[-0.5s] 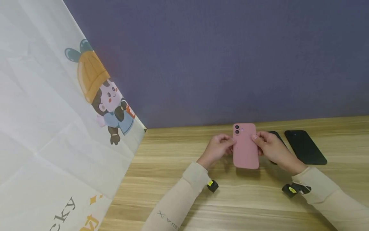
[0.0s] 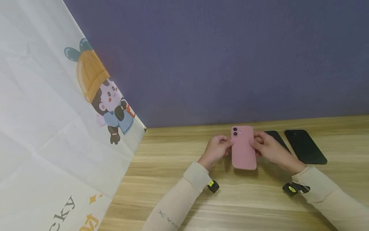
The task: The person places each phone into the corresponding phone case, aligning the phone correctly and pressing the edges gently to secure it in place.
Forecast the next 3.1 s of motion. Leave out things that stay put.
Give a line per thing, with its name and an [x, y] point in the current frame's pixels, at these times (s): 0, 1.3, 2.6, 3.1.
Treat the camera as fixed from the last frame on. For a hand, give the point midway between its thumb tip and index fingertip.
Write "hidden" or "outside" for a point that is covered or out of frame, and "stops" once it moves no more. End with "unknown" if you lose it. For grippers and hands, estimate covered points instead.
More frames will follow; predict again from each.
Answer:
left hand: [236, 142] [246, 155] [248, 159] unknown
right hand: [253, 138] [255, 147] [251, 158] unknown

